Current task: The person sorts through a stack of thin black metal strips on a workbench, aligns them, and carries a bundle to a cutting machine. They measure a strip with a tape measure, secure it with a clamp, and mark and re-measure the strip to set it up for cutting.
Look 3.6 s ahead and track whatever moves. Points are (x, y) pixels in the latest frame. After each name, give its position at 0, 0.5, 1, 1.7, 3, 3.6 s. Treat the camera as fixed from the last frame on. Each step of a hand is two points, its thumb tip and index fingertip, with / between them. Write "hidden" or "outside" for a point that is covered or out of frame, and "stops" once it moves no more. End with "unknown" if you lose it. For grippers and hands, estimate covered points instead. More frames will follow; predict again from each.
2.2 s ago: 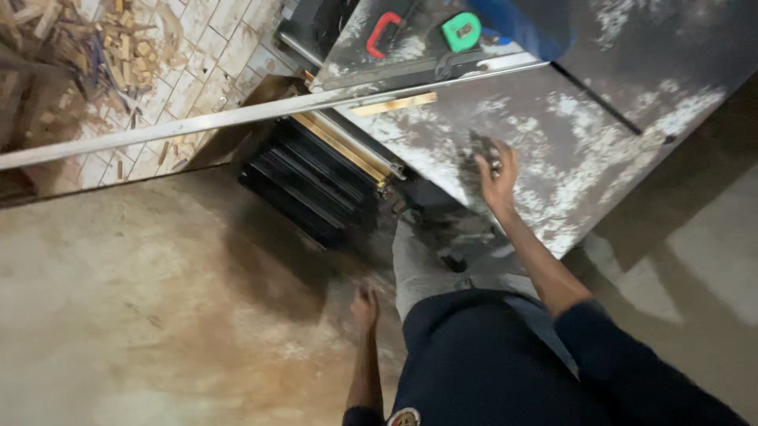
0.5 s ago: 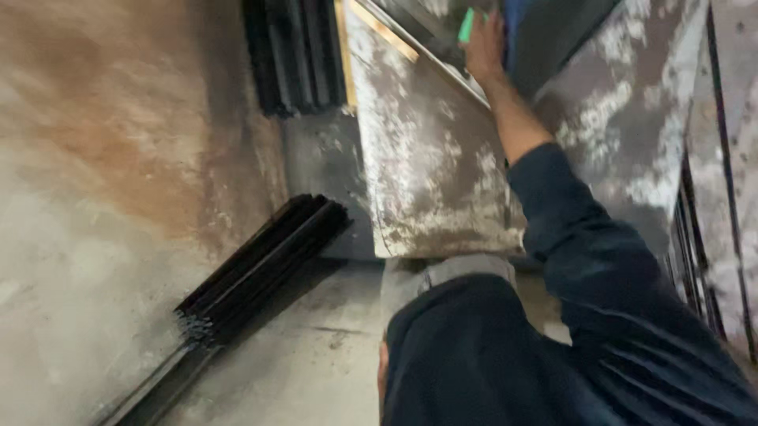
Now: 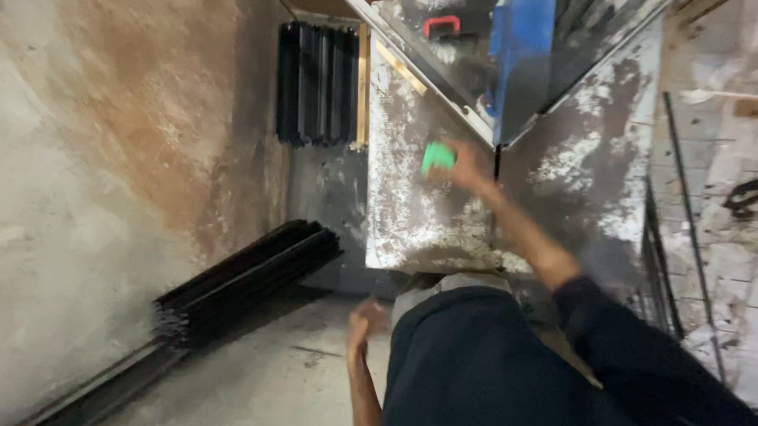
green tape measure: (438, 157) (484, 261) (483, 259) (564, 280) (545, 225) (540, 215)
left hand: (380, 304)/(380, 296) (475, 264)/(471, 254) (469, 256)/(458, 246) (428, 185)/(421, 176) (478, 162)/(478, 121) (482, 158)/(472, 118)
right hand: (424, 174)/(432, 145) (478, 274)/(479, 256) (476, 267)/(477, 248) (550, 279)/(557, 268) (536, 221)/(542, 218) (531, 214)/(537, 211)

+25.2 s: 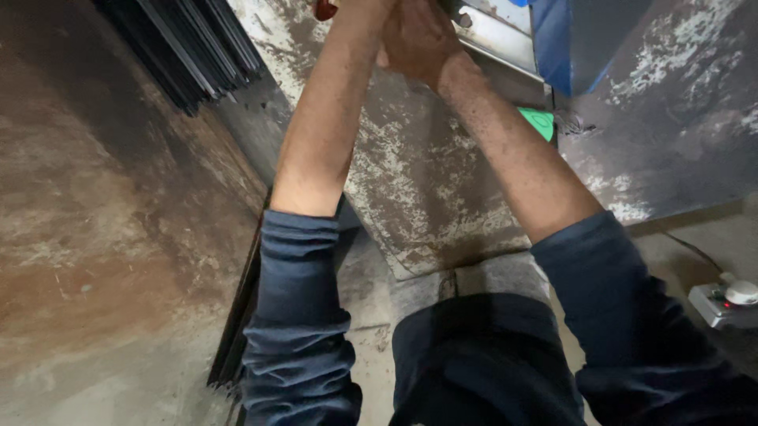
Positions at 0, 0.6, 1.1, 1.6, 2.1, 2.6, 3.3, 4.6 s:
right hand: (374, 41)/(375, 12) (381, 28)/outside (368, 22)/outside (381, 21)/outside (378, 24)/outside (383, 21)/outside (383, 34)/outside (366, 31)/outside

